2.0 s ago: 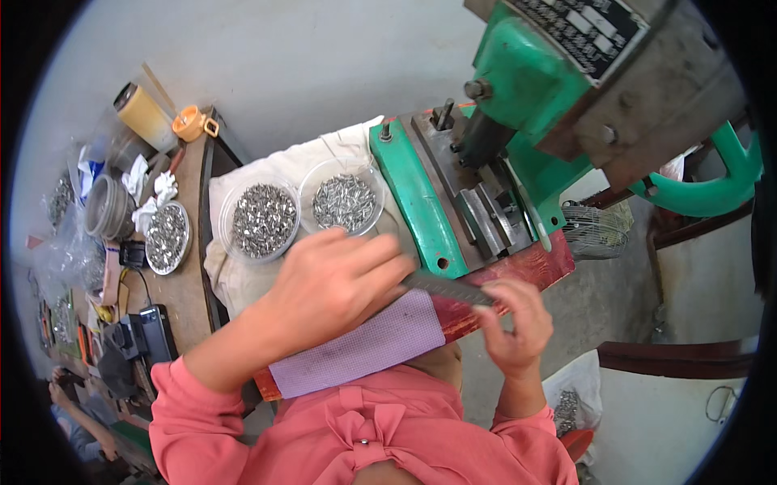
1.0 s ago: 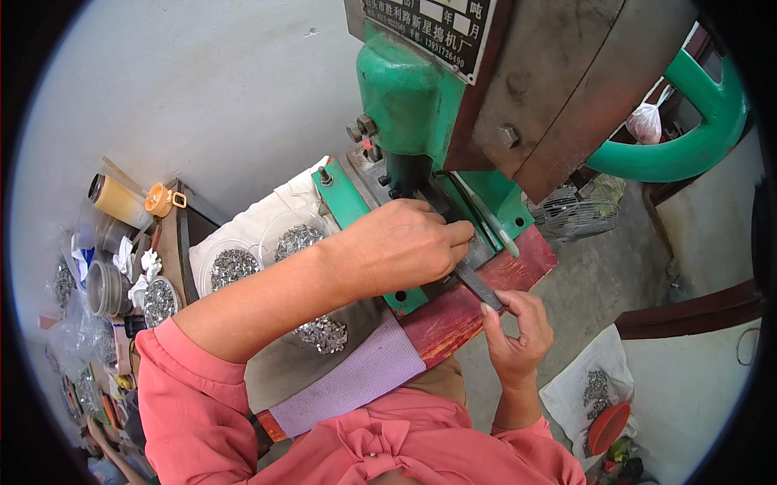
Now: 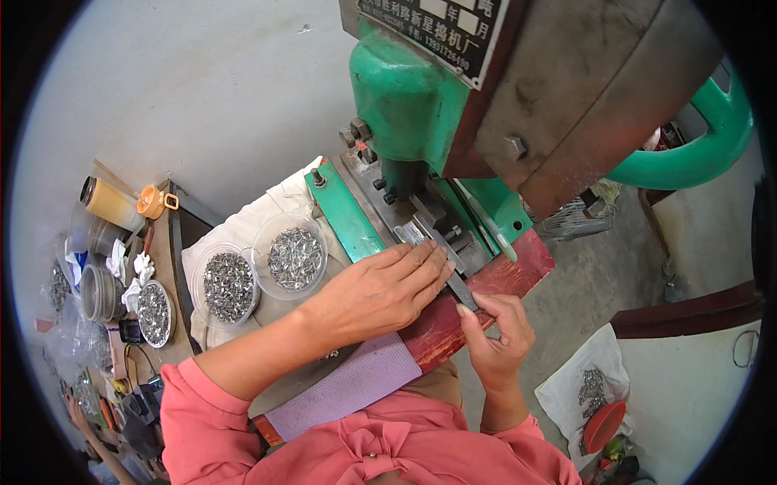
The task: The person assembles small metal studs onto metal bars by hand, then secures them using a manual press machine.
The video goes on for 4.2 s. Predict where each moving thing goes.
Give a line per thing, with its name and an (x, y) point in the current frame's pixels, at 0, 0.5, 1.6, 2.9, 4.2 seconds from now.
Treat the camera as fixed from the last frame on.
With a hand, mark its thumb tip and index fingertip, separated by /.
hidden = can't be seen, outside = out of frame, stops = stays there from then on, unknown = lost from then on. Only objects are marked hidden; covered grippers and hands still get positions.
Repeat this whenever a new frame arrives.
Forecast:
perforated dark metal bar: (452, 280) (443, 266) (442, 261) (447, 258) (457, 274)
left hand: (409, 297)/(451, 260) (408, 279)/(432, 245) (389, 271)/(412, 229) (415, 230)/(418, 228) (426, 266)/(430, 233)
right hand: (461, 310)/(476, 297) (448, 295)/(464, 282) (454, 295)/(469, 279) (458, 297)/(476, 281) (471, 311)/(487, 297)

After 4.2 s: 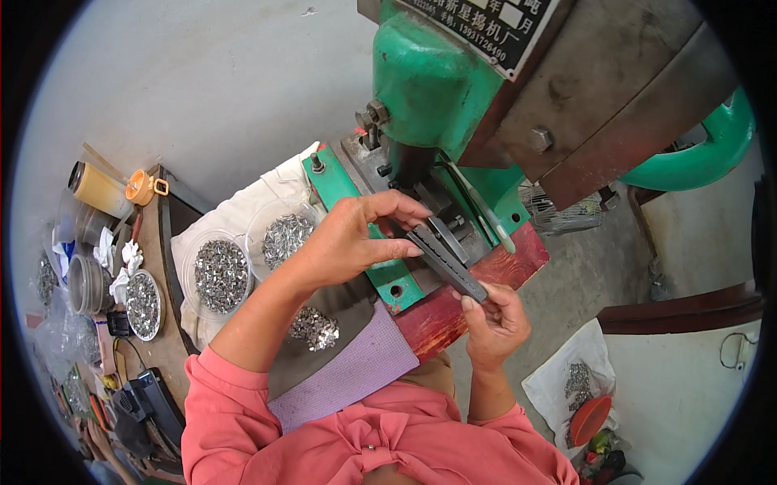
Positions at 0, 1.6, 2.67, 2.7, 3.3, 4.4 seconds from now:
perforated dark metal bar: (447, 263) (317, 385) (305, 387) stops
flat smooth metal strip: hidden (293, 391) (280, 392) (279, 392) (318, 341) (299, 341)
left hand: (417, 253)/(421, 222) (298, 406)/(291, 396) (304, 406)/(284, 391) (304, 407)/(283, 391) (301, 403)/(285, 393) (305, 402)/(293, 394)
right hand: (459, 300)/(476, 286) (344, 386)/(343, 365) (333, 393)/(313, 376) (332, 394)/(312, 378) (356, 347)/(343, 328) (334, 385)/(319, 377)

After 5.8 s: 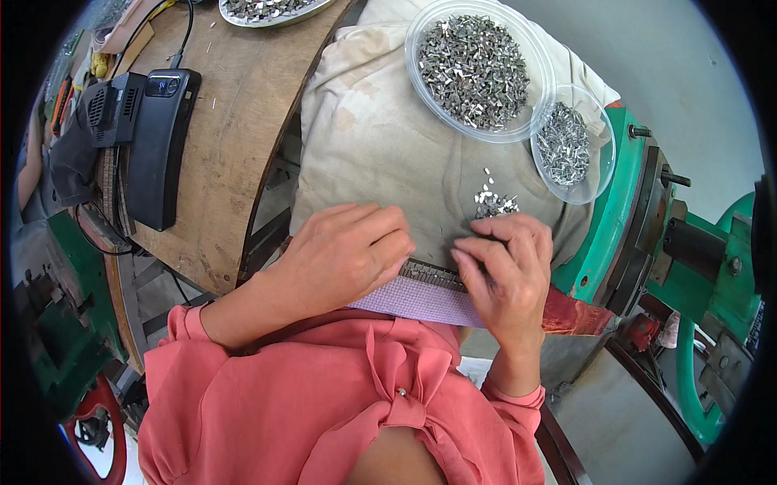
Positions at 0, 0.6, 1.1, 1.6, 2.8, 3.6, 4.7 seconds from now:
perforated dark metal bar: (425, 273) (410, 266) (423, 274) (437, 277) (433, 274) (446, 278) (493, 316)
left hand: (399, 258)/(392, 252) (391, 275)/(388, 268) (387, 283)/(388, 274) (390, 283)/(389, 275) (398, 276)/(402, 268) (388, 271)/(395, 259) (564, 314)/(564, 310)
right hand: (462, 259)/(467, 243) (420, 279)/(423, 268) (441, 282)/(448, 269) (474, 284)/(482, 277) (470, 296)/(479, 292) (459, 289)/(468, 283) (623, 315)/(637, 298)

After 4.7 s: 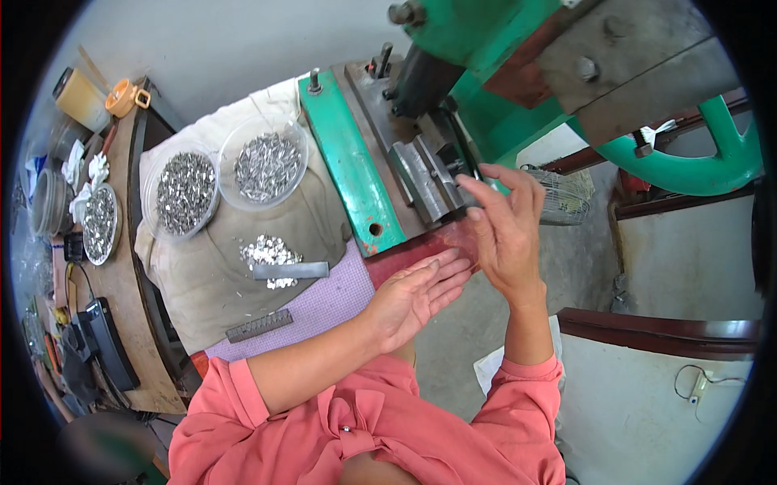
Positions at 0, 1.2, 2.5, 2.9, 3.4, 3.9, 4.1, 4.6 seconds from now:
left hand: (437, 262)/(455, 255) (385, 216)/(437, 218) (398, 200)/(433, 206) (388, 203)/(428, 205) (391, 202)/(433, 208) (346, 283)/(360, 261) (273, 307)/(285, 284) (204, 297)/(211, 276)
right hand: (477, 207)/(469, 178) (442, 202)/(421, 164) (455, 228)/(447, 202) (434, 190)/(415, 158) (448, 257)/(441, 235) (450, 292)/(448, 279) (434, 295)/(432, 284) (393, 300)/(385, 289)

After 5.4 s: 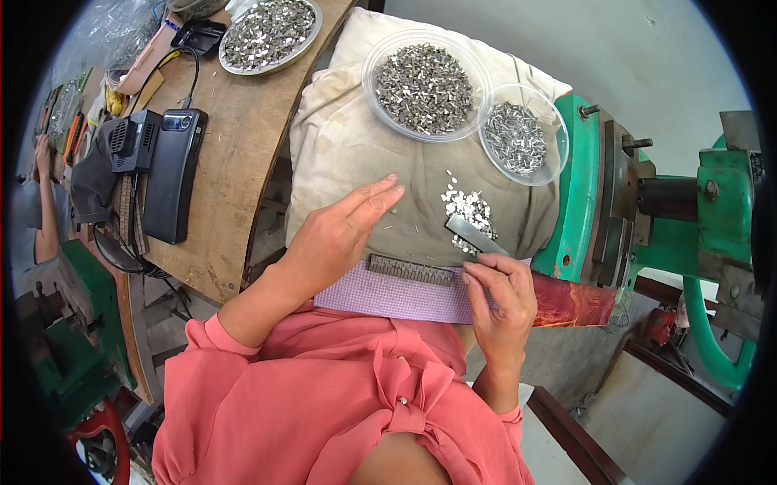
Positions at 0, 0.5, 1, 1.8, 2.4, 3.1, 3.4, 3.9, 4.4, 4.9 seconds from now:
perforated dark metal bar: (410, 270) (410, 270) (410, 270) (410, 270) (410, 270) (410, 270) (410, 270) (410, 270) (384, 267) (399, 273)
left hand: (365, 217)/(398, 189) (355, 226)/(378, 190) (352, 228)/(364, 218) (364, 234)/(361, 226) (362, 238)/(358, 229) (366, 243)/(368, 234) (371, 244)/(372, 233) (371, 242)/(369, 230) (361, 271)/(357, 260) (370, 277)/(369, 265)
right hand: (466, 277)/(472, 266) (453, 259)/(456, 246) (405, 231)/(410, 223) (395, 279)/(394, 266) (400, 229)/(399, 215) (415, 241)/(417, 227) (404, 240)/(404, 227) (401, 282)/(403, 271) (393, 282)/(395, 270) (410, 257)/(411, 245)

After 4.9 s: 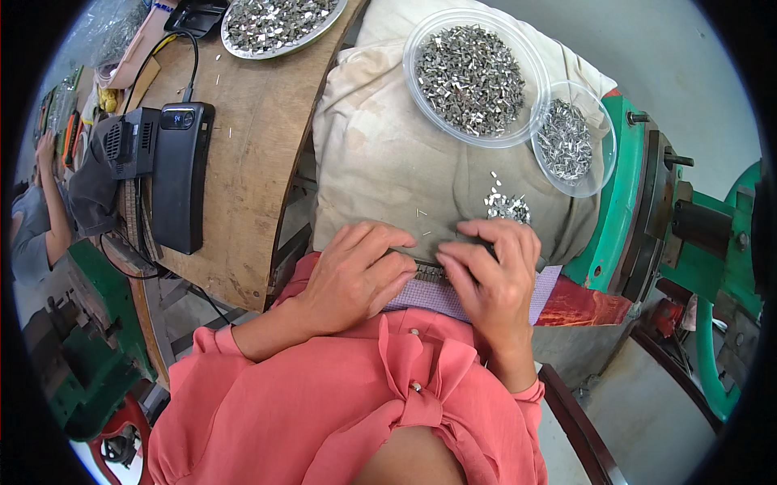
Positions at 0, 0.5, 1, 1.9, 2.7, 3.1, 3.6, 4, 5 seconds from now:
left hand: (402, 276)/(403, 267) (409, 282)/(410, 269) (400, 282)/(396, 262) (399, 279)/(391, 260) (402, 284)/(408, 268) (403, 288)/(427, 272) (392, 277)/(401, 254) (402, 280)/(405, 264) (392, 286)/(420, 276)
right hand: (445, 259)/(449, 249) (437, 240)/(443, 237) (463, 246)/(468, 236) (425, 267)/(427, 257) (447, 280)/(447, 269) (463, 233)/(466, 224) (425, 221)/(428, 209) (451, 231)/(457, 222) (449, 236)/(453, 229)

